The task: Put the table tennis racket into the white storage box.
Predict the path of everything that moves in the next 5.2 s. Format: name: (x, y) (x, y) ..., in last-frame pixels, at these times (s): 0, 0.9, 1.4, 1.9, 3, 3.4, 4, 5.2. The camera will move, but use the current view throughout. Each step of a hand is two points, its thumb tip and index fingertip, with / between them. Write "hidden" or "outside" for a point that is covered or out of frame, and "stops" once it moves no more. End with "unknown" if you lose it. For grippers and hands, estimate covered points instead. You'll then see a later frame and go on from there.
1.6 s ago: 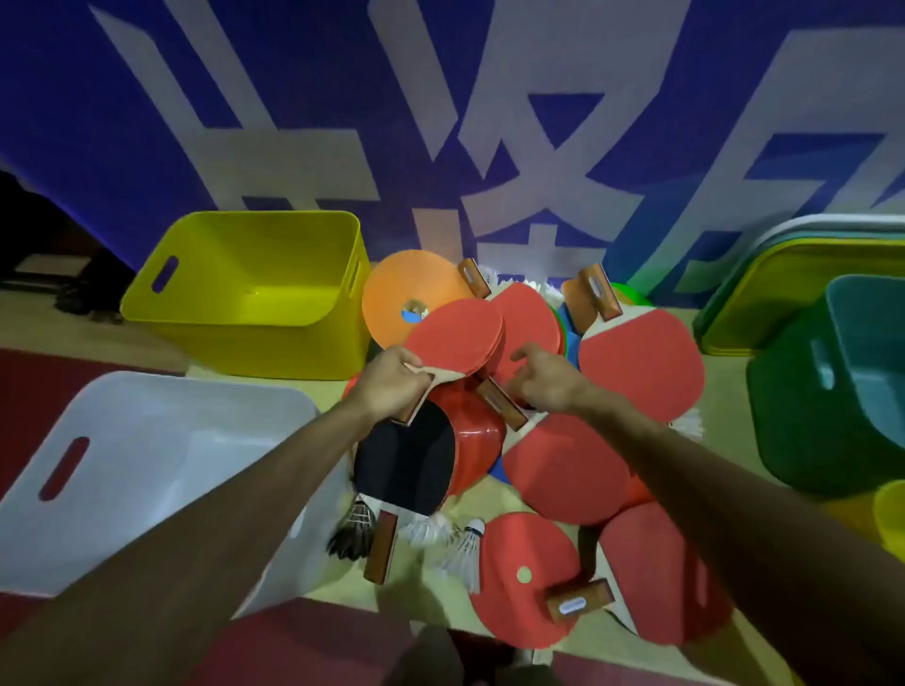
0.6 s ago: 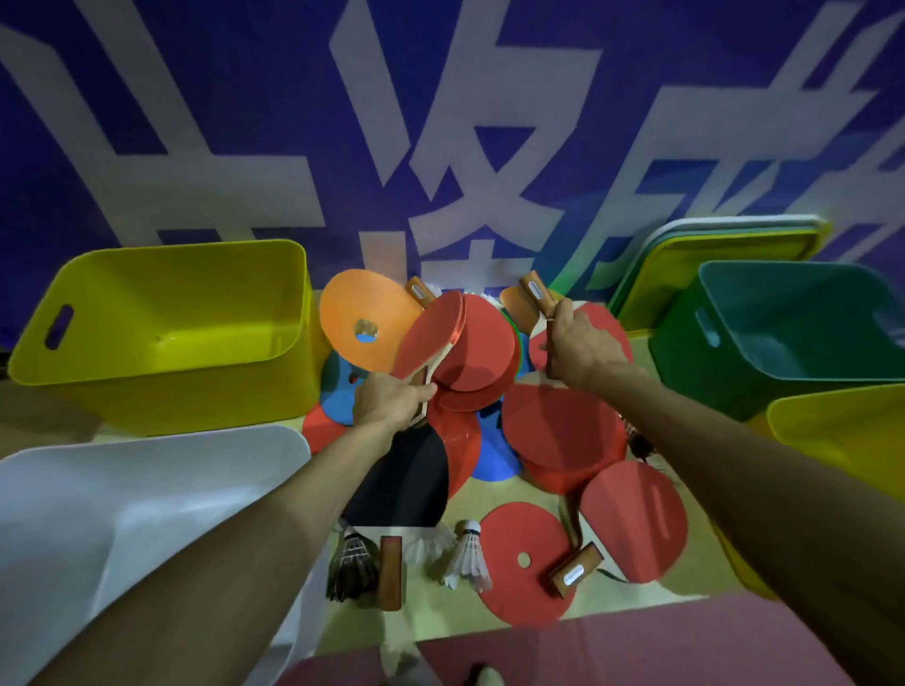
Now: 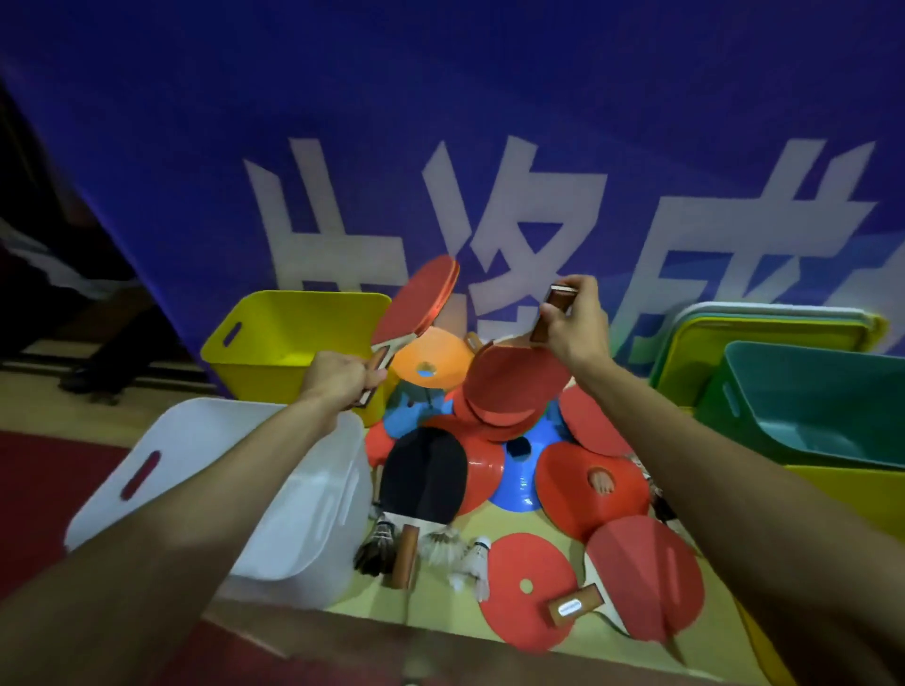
red table tennis racket: (413, 307) (256, 460) (267, 503) (263, 512) hidden hidden hidden hidden
red table tennis racket: (518, 373) (286, 393) (296, 458) (310, 510) (278, 520) stops
black table tennis racket: (421, 482) (421, 482) (421, 482) (421, 482) (421, 482) (421, 482) (421, 482) (505, 433)
left hand: (387, 375)/(382, 375) (164, 471)/(165, 475) (210, 485)/(218, 480) (212, 487)/(230, 480) (173, 473)/(184, 464) (253, 422)/(262, 416) (401, 440)/(406, 431) (468, 476)/(457, 484)
right hand: (548, 304)/(560, 286) (274, 302)/(277, 269) (268, 380)/(269, 356) (258, 433)/(259, 411) (243, 450)/(240, 431) (339, 404)/(344, 400) (483, 440)/(483, 439) (554, 435)/(556, 433)

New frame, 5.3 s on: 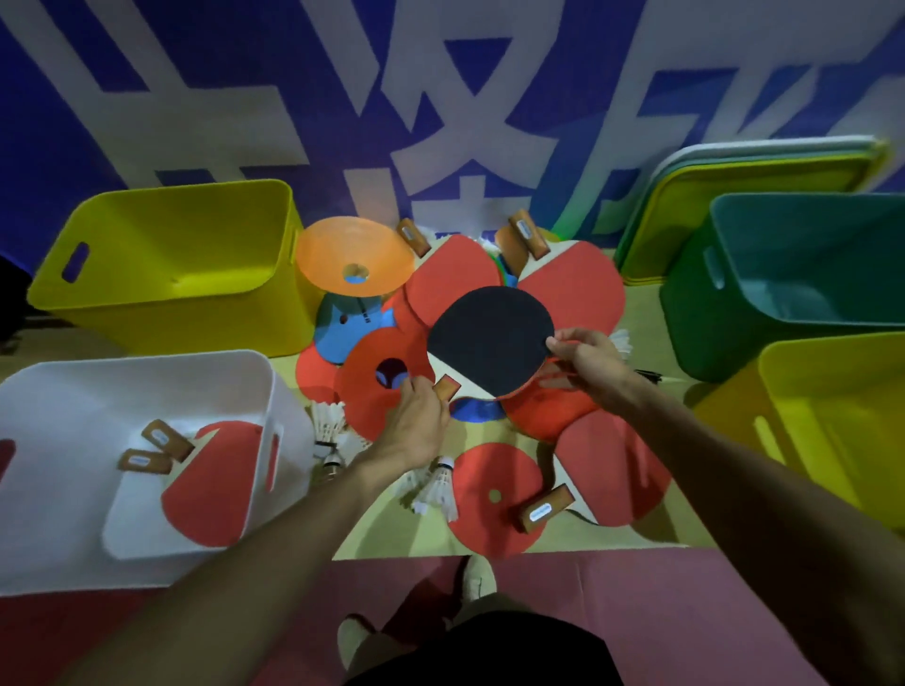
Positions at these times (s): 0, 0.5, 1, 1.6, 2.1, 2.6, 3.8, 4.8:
black table tennis racket: (486, 347) (543, 361) (518, 323) (343, 272) outside outside (127, 433) (236, 456)
red table tennis racket: (607, 471) (607, 471) (615, 475) (536, 425) (231, 399) (147, 465) (195, 514) (195, 514)
left hand: (442, 397)/(432, 397) (503, 394)/(486, 416) (471, 372)/(462, 375) (302, 343)/(281, 384) outside outside outside (136, 447)/(144, 431)
right hand: (546, 340)/(548, 342) (633, 425)/(630, 411) (644, 441)/(634, 424) (596, 397)/(606, 383) (319, 376)/(333, 370) (190, 416)/(194, 404) (45, 470)/(34, 395) (198, 447)/(179, 400)

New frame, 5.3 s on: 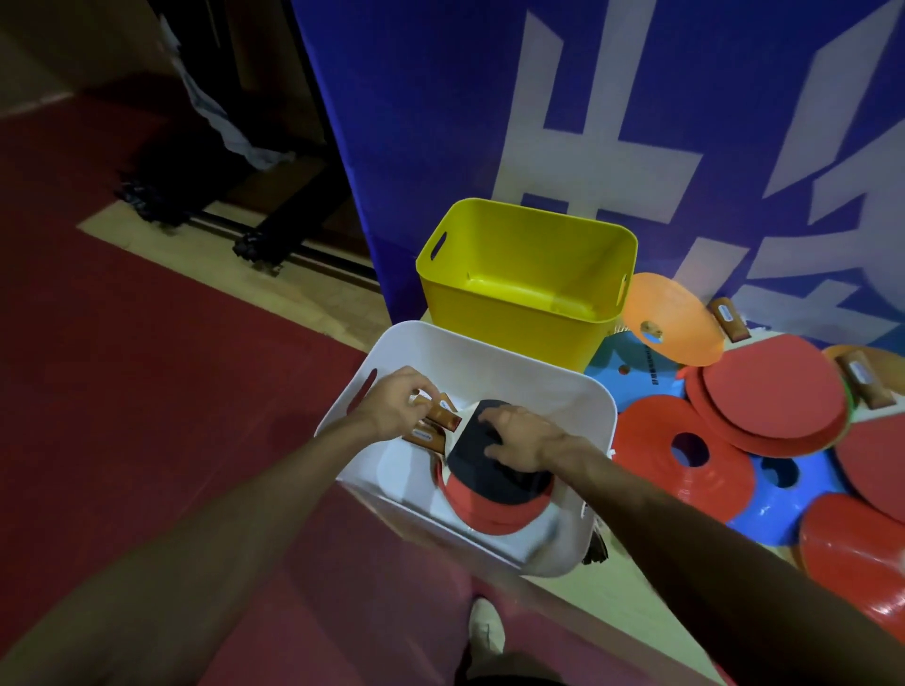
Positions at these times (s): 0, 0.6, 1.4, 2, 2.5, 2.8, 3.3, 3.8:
black table tennis racket: (493, 453) (495, 430) stops
red table tennis racket: (771, 382) (771, 382) (771, 382) (768, 384) (807, 371) (877, 390) (902, 433) outside
red table tennis racket: (877, 455) (877, 455) (877, 455) (877, 455) (877, 455) (877, 455) (877, 455) outside
left hand: (429, 403)/(435, 401) (573, 436)/(592, 431) (766, 399)/(779, 398) (748, 379)/(764, 377) (764, 363)/(798, 353) (793, 360)/(816, 309) (816, 413)/(788, 397) (824, 426)/(798, 416)
right hand: (487, 447)/(483, 412) (676, 475)/(665, 449) (848, 405)/(842, 387) (798, 391)/(826, 360) (846, 371)/(862, 335) outside outside outside

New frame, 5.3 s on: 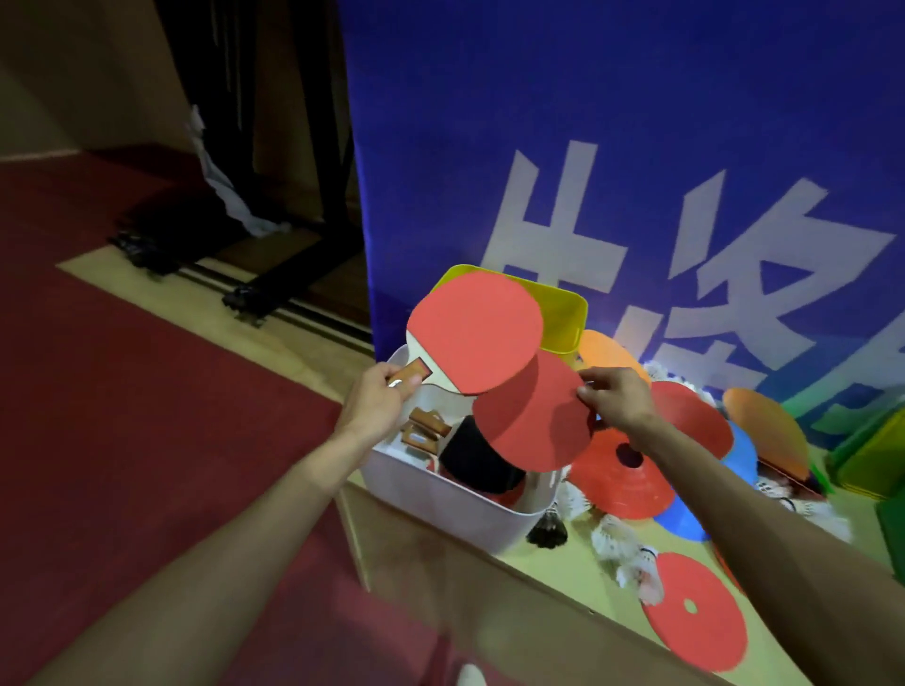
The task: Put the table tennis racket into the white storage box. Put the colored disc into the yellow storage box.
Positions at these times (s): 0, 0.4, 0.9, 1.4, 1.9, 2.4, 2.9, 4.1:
red table tennis racket: (471, 335) (461, 340) (455, 344) (465, 393) (479, 456) stops
red table tennis racket: (530, 412) (484, 440) (461, 409) (461, 409) (461, 409) (461, 409) (461, 409) hidden
left hand: (416, 371)/(413, 374) (410, 364)/(406, 366) (407, 357)/(404, 359) (411, 384)/(409, 385) (428, 427)/(426, 429) (447, 393)/(458, 386) (508, 381)/(527, 374) (633, 459)/(630, 458)
right hand: (580, 392)/(572, 380) (517, 424)/(504, 417) (507, 406)/(499, 407) (522, 392)/(510, 388) (521, 428)/(520, 415) (527, 419)/(523, 404) (615, 447)/(614, 431) (706, 444)/(715, 471)

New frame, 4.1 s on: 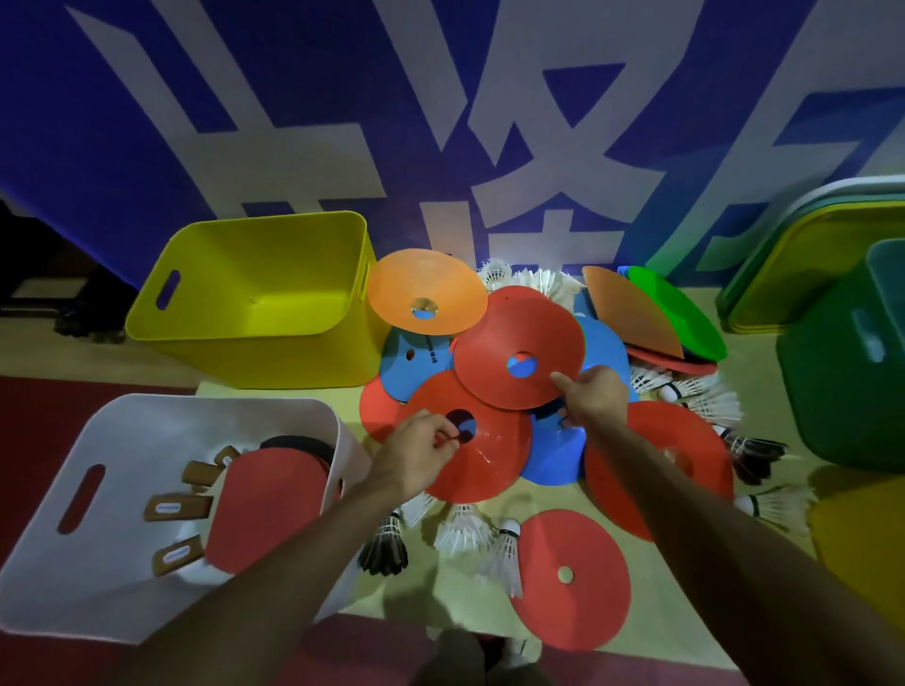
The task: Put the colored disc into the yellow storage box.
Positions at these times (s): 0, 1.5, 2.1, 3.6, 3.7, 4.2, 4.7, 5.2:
red disc cone: (465, 434) (331, 307) (264, 292) (303, 316) stops
red disc cone: (518, 349) (462, 222) (321, 232) (331, 304) stops
green disc cone: hidden (528, 354) (528, 354) (532, 357) (534, 359) (533, 366) (559, 349) (558, 252)
orange disc cone: (426, 291) (426, 291) (426, 291) (426, 291) (426, 291) (426, 291) (434, 294) (424, 250)
left hand: (457, 439)/(457, 435) (306, 302)/(302, 292) (227, 274)/(233, 267) (395, 349)/(406, 342) (413, 358)/(423, 353) (426, 323)/(422, 342) (429, 335)/(429, 336) (371, 268)/(373, 281)
right hand: (554, 370)/(568, 404) (524, 265)/(518, 266) (352, 242)/(361, 235) (568, 362)/(567, 365) (582, 370)/(592, 376) (592, 380)/(607, 366) (629, 362)/(630, 359) (602, 300)/(604, 302)

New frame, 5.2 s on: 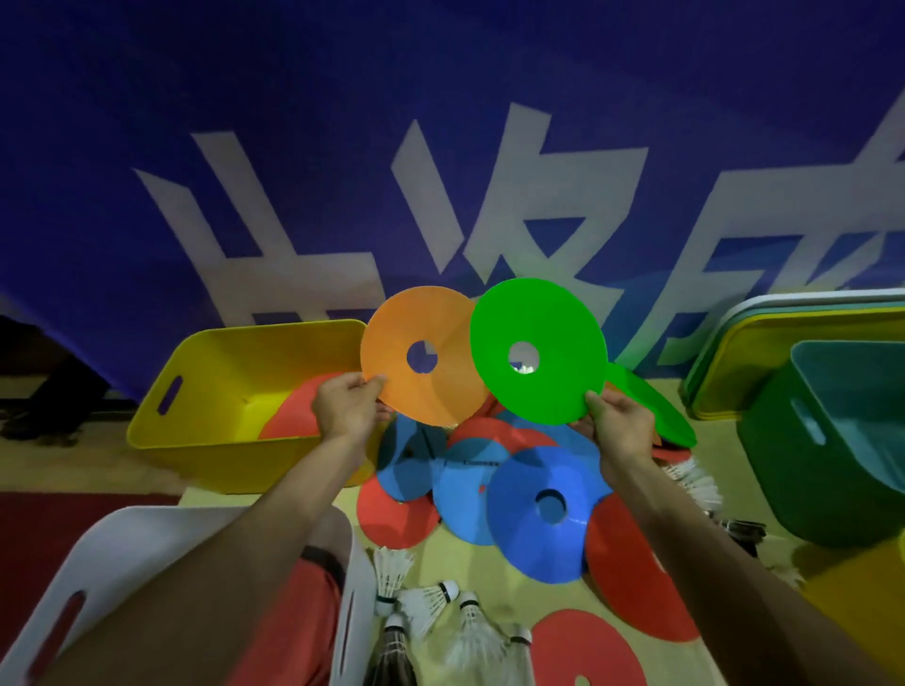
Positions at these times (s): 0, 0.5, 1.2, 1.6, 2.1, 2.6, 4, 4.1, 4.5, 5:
green disc cone: (537, 351) (392, 330) (330, 357) (299, 373) (264, 401) stops
orange disc cone: (426, 355) (268, 356) (231, 413) stops
red disc cone: (639, 569) (639, 569) (639, 569) (639, 569) (639, 569) (639, 569) (682, 580) (689, 581) (724, 558) (704, 497)
yellow disc cone: hidden hidden hidden hidden hidden hidden hidden (622, 527) (648, 564) (623, 517)
left hand: (380, 373)/(382, 385) (199, 375)/(190, 378) (158, 395)/(169, 381) (145, 382)/(159, 370) (261, 401)/(273, 390) (474, 470)/(487, 466) (605, 552)/(601, 540) (611, 560)/(616, 559) (611, 569)/(598, 571) (600, 485)/(602, 482)
right hand: (585, 396)/(585, 396) (420, 368)/(419, 368) (321, 366)/(332, 356) (290, 367)/(305, 361) (396, 395)/(397, 380) (614, 484)/(607, 470) (726, 568)/(705, 546) (729, 565)/(707, 546) (768, 556)/(748, 536) (736, 474)/(727, 464)

